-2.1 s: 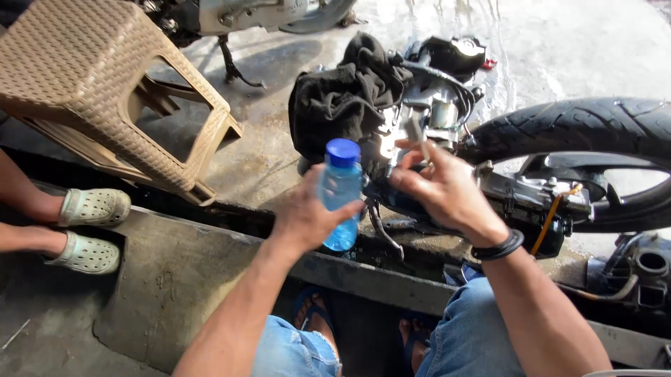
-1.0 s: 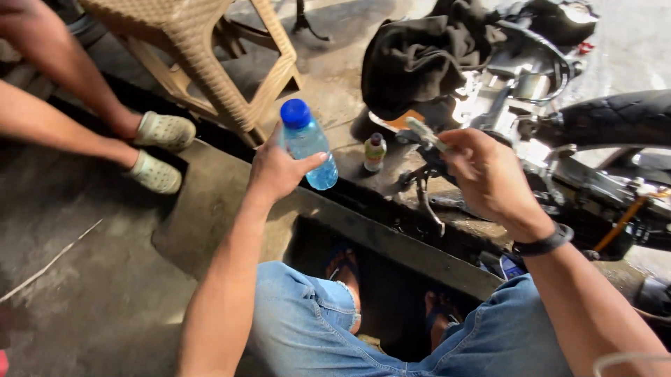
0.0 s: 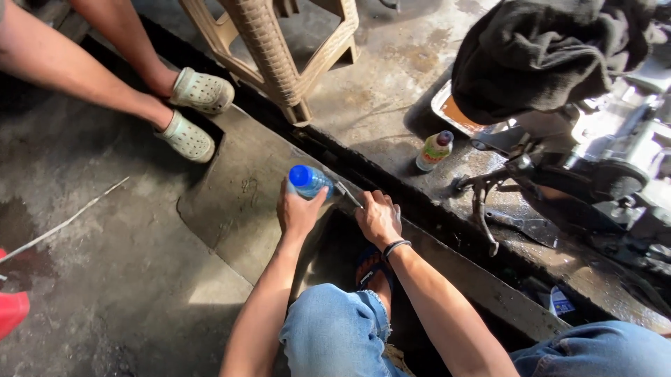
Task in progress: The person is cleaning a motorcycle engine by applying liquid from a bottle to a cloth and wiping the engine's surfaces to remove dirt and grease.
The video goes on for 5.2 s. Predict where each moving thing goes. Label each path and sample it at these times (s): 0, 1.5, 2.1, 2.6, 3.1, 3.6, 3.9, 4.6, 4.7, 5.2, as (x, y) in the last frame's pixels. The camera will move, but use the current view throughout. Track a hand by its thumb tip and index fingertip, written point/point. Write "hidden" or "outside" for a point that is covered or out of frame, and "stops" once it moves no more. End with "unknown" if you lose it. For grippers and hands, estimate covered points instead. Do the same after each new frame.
blue plastic bottle with blue cap: (311, 183) (449, 183) (463, 184) stops
dark gray cloth: (545, 54) (569, 25) outside outside (624, 249) (590, 243) (577, 223) (539, 222) (535, 206) (539, 237)
pale toothbrush: (352, 198) (372, 205) stops
left hand: (324, 192)/(296, 175) (564, 68)/(547, 50) outside outside (614, 276)/(620, 244) (662, 316)/(607, 285) (615, 255)/(582, 246) (589, 259)/(576, 263) (558, 214)/(544, 206) (608, 275)/(578, 261)
right hand: (357, 211)/(361, 199) (444, 188)/(476, 165) (458, 200)/(478, 176) (633, 250)/(602, 232) (635, 281)/(645, 295) (641, 266)/(569, 245) (592, 272)/(559, 237) (547, 273)/(513, 249) (523, 294)/(526, 249) (571, 277)/(520, 243)

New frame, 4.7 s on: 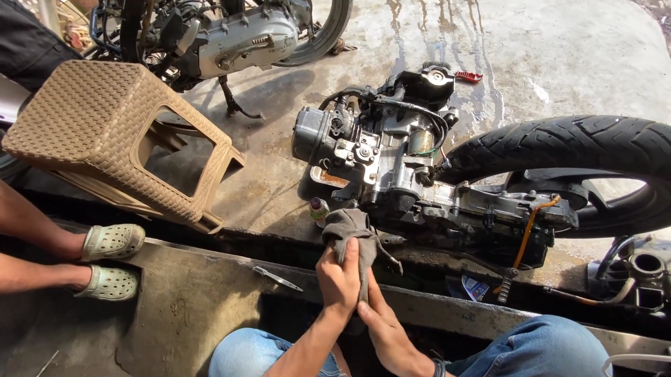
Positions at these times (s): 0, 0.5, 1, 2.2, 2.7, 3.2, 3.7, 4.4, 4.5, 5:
dark gray cloth: (352, 239) (370, 257) (365, 256) (394, 147) (374, 137) (378, 131) (377, 129) (370, 128) (374, 131) (375, 131)
left hand: (351, 242)/(353, 237) (385, 271)/(378, 267) (382, 277)/(380, 265) (362, 256)/(362, 241) (360, 256)/(366, 246) (370, 261)/(378, 254) (386, 269)/(387, 258) (393, 291)/(390, 271) (396, 290)/(394, 271) (398, 298)/(395, 274)
right hand: (361, 306)/(367, 269) (406, 275)/(376, 263) (402, 262)/(376, 245) (340, 175)/(341, 153) (344, 157)/(356, 141) (350, 152)/(359, 139) (338, 146)/(355, 129) (337, 154)/(347, 125) (339, 153)/(351, 125) (331, 130)/(356, 132)

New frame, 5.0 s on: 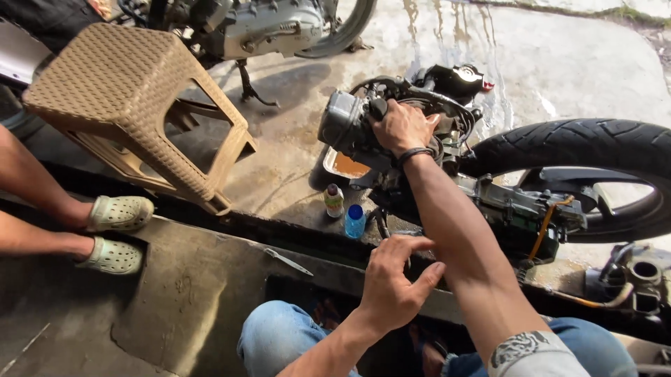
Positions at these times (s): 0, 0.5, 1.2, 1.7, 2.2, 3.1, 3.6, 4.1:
dark gray cloth: (407, 117) (407, 114) (413, 121) (406, 122) (407, 131) (370, 117) (374, 120) (362, 123)
left hand: (439, 267)/(433, 247) (401, 242)/(394, 225) (357, 174)/(341, 151) (364, 175)/(350, 152) (345, 170)/(330, 145) (321, 149)/(305, 139) (324, 145)/(312, 138) (322, 146)/(306, 142)
right hand: (364, 112)/(387, 118) (374, 131)/(388, 108) (380, 166)/(389, 143) (378, 159)/(377, 121) (376, 168)/(383, 147) (339, 149)/(347, 155) (341, 140)/(342, 135) (344, 152)/(344, 157)

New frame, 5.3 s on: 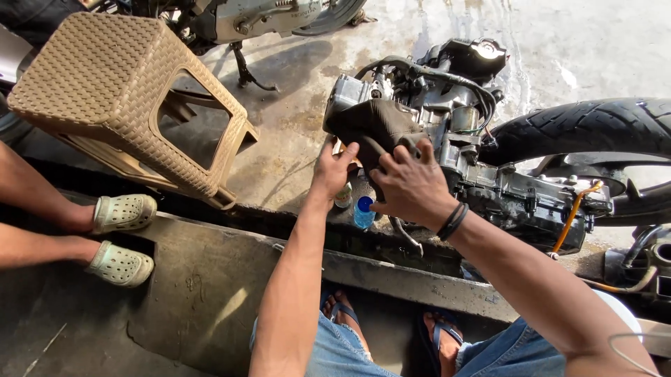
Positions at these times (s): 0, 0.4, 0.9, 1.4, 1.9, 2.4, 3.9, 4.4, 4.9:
dark gray cloth: (377, 134) (376, 133) (388, 140) (383, 146) (409, 190) (391, 202) (420, 144) (462, 142) (431, 207)
left hand: (359, 142)/(335, 134) (354, 154)/(348, 159) (379, 180)/(375, 173) (378, 183)/(384, 167) (376, 170)/(381, 160) (359, 148)/(362, 154) (414, 222)/(370, 169) (372, 193)/(377, 180) (383, 287)/(378, 278)
right hand: (369, 207)/(379, 178) (374, 175)/(385, 153) (396, 175)/(380, 125) (391, 178)/(381, 146) (424, 149)/(418, 146) (377, 157)/(385, 157) unknown

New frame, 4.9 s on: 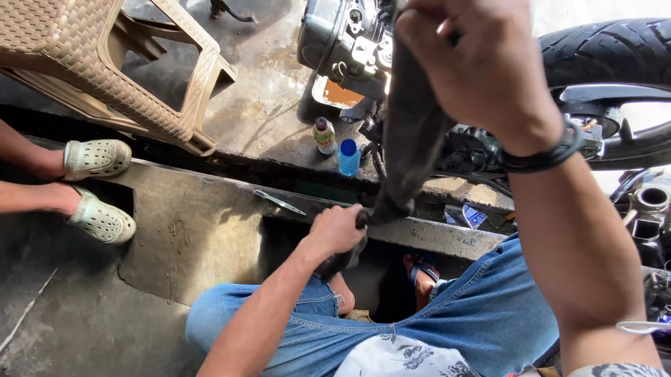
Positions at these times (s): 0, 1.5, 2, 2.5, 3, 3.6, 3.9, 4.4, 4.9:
dark gray cloth: (409, 141) (390, 161) (368, 155) (372, 158) (369, 152) (363, 146) (365, 151) stops
left hand: (362, 228)/(357, 220) (359, 103)/(361, 105) (332, 70)/(334, 76) (338, 86)/(342, 91) (335, 77)/(338, 81) (334, 66)/(336, 70) (335, 71)/(337, 74) (340, 78)/(339, 81) (335, 77)/(338, 81)
right hand: (410, 18)/(414, 18) (374, 91)/(381, 88) (347, 78)/(352, 75) (354, 79)/(362, 77) (350, 69)/(364, 73) (347, 56)/(361, 63) (348, 58)/(359, 63) (358, 70)/(364, 72) (355, 80)/(365, 72)

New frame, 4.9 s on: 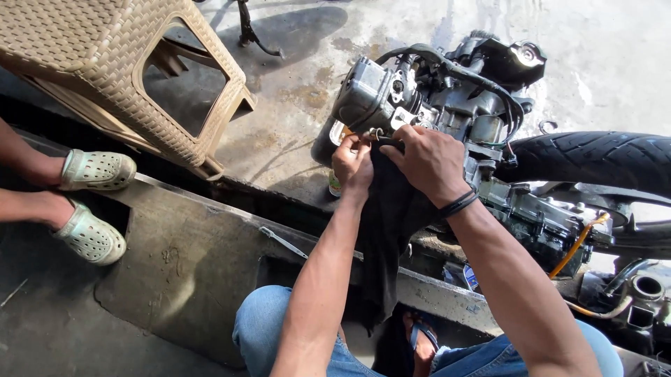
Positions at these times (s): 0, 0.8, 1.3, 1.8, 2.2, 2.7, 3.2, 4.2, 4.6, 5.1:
dark gray cloth: (388, 218) (382, 212) (385, 212) (381, 212) (384, 212) (388, 229) (430, 248) (512, 238) (510, 220) (440, 185)
left hand: (367, 135)/(368, 139) (356, 131)/(356, 133) (365, 139)/(365, 134) (358, 132)/(360, 132) (366, 133)/(368, 137) (367, 152)/(365, 149) (445, 239)/(428, 239) (461, 301)/(446, 243) (442, 268)/(454, 232) (435, 240)/(434, 215)
right hand: (391, 148)/(402, 141) (382, 130)/(393, 132) (390, 132)/(403, 135) (388, 136)/(398, 138) (393, 133)/(402, 136) (387, 155)/(394, 154) (454, 200)/(458, 198) (525, 243)/(523, 250) (555, 203)/(586, 193) (426, 173)/(438, 163)

